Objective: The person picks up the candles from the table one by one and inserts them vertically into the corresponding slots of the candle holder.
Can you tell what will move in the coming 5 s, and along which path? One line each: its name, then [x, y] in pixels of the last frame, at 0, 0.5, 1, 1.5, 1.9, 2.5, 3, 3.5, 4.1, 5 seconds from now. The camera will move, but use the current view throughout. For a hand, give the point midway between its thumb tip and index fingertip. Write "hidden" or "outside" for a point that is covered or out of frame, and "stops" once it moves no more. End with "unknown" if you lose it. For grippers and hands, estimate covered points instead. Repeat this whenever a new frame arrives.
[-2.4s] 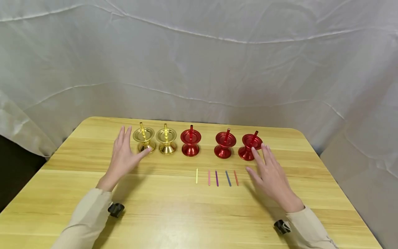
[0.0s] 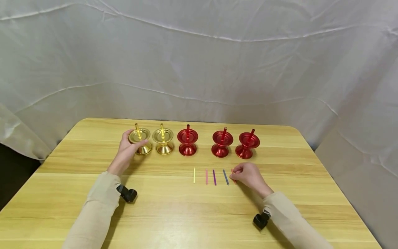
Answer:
red candle: [234, 176] [233, 175] [231, 172] [224, 163] [218, 154] [210, 151] [202, 143] [198, 139] [188, 132] [170, 124]
right hand: [233, 175] [234, 174] [230, 169] [223, 158] [218, 152] [211, 148] [202, 140] [198, 136] [188, 130] [170, 122]

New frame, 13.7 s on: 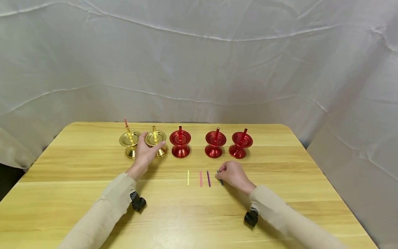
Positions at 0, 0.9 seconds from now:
right hand: [219, 175] [216, 167]

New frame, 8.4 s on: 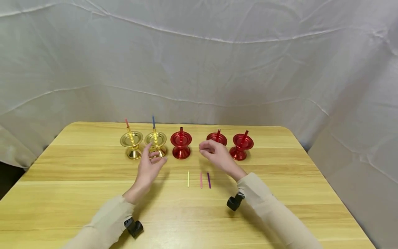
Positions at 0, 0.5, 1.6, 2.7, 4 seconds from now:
purple candle: [209, 181] [209, 181] [210, 180] [207, 177] [198, 142]
left hand: [160, 150] [172, 145] [181, 139] stops
right hand: [200, 149] [206, 162] [210, 176] [209, 177] [199, 138]

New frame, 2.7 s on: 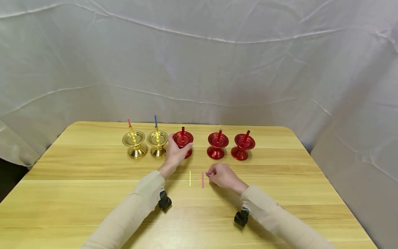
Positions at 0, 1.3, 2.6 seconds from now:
purple candle: [208, 176] [200, 141] [184, 120]
right hand: [210, 177] [201, 138] [185, 117]

